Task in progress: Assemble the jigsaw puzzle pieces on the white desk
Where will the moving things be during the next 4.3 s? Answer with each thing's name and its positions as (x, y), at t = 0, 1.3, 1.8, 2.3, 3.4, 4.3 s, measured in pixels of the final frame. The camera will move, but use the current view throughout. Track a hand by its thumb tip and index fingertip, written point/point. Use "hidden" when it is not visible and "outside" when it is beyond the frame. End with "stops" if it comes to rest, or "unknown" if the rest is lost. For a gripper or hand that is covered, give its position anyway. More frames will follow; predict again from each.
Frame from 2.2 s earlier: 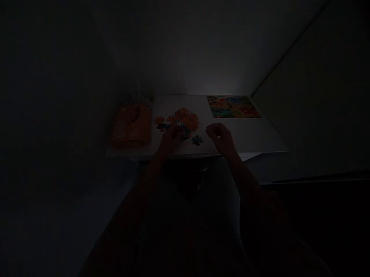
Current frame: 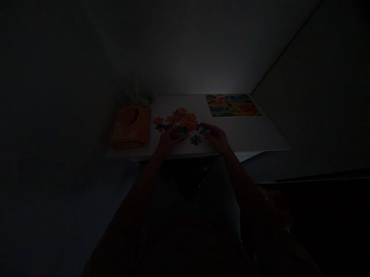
dark blue puzzle piece: (195, 140) (195, 140) (195, 139) (199, 138) (208, 136) (197, 139)
blue and white puzzle piece: (201, 129) (206, 129) (216, 129) stops
green patterned puzzle piece: (182, 131) (181, 130) (181, 131) (183, 133) hidden (203, 133)
left hand: (187, 138)/(183, 129) (186, 137)/(179, 126) (187, 138)/(178, 129) (188, 140)/(180, 130) (181, 132)/(174, 121) (177, 133)/(172, 121)
right hand: (202, 133)/(201, 126) (209, 133)/(209, 126) (194, 145)/(198, 134) (199, 142)/(203, 135) (209, 140)/(209, 132) (200, 140)/(199, 129)

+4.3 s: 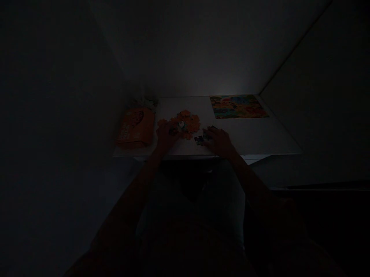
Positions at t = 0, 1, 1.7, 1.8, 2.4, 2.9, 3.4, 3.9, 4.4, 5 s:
blue and white puzzle piece: (212, 129) (222, 126) (213, 130) stops
turquoise puzzle piece: hidden hidden hidden hidden (171, 127) (175, 124) (207, 132) (229, 126) (241, 133) (240, 132)
left hand: (180, 134)/(176, 123) (178, 132)/(175, 125) (176, 130)/(168, 123) (173, 128)/(166, 122) (168, 122)/(168, 129) (171, 127)/(169, 123) (200, 133)/(199, 126) (183, 133)/(177, 124) (175, 129)/(174, 127) (173, 127)/(171, 128)
right hand: (203, 142)/(202, 131) (228, 126)/(224, 132) (213, 131)/(216, 128) (214, 132)/(216, 130) (213, 135)/(214, 134) (211, 135)/(213, 135) (210, 135)/(211, 136) (234, 126)/(234, 131) (246, 135)/(250, 135) (246, 136)/(248, 136)

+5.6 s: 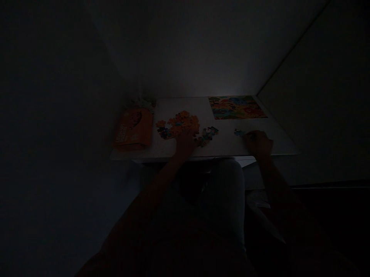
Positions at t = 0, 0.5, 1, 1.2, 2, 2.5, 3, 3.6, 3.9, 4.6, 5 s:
dark magenta puzzle piece: hidden (173, 129) (175, 128) (183, 131) (194, 142) stops
purple puzzle piece: hidden hidden hidden hidden (182, 126) (186, 124) (196, 140) stops
pink puzzle piece: hidden hidden hidden hidden hidden hidden hidden (176, 124) (177, 130) (186, 140) (212, 132)
left hand: (199, 139)/(197, 134) (176, 129)/(175, 126) (172, 122)/(170, 125) (183, 126)/(179, 126) (184, 124)/(184, 124) (183, 122)/(181, 122) (187, 135)/(184, 128) (178, 120)/(176, 120) (177, 127)/(175, 130) (183, 135)/(177, 137) (177, 128)/(179, 130)
right hand: (245, 136)/(246, 136) (245, 136)/(247, 136) (245, 137)/(247, 137) (245, 136)/(247, 137) (244, 136)/(246, 136) (243, 137)/(246, 136) (245, 136)/(247, 136) (245, 136)/(246, 136) (246, 135)/(248, 136) (189, 138)/(190, 137) (216, 131)/(219, 134)

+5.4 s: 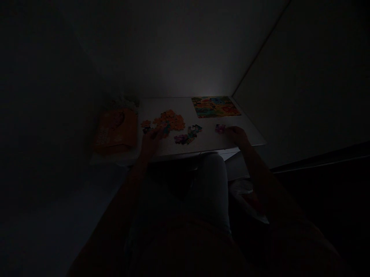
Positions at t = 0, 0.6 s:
dark teal puzzle piece: (165, 132) (178, 138)
left hand: (164, 128)/(164, 133) (172, 136)/(172, 136)
right hand: (224, 126)/(228, 131) (173, 129)/(177, 134)

